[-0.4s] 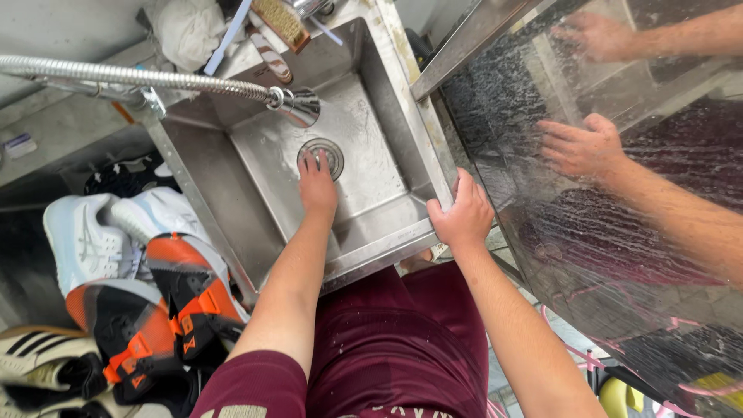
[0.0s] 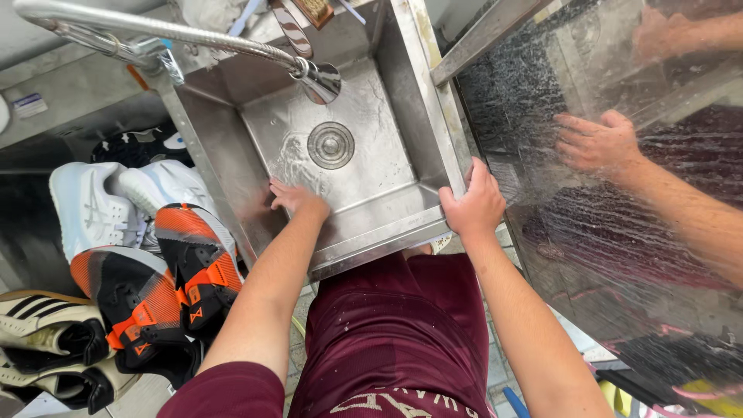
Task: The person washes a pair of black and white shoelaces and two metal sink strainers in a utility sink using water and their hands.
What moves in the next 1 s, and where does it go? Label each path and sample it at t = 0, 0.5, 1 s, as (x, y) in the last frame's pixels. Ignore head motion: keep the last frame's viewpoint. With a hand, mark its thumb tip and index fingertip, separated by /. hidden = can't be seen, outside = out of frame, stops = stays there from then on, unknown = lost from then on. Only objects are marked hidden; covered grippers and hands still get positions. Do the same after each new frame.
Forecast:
left hand: (324, 199)/(295, 174) (390, 158)/(378, 133) (316, 92)/(287, 59)

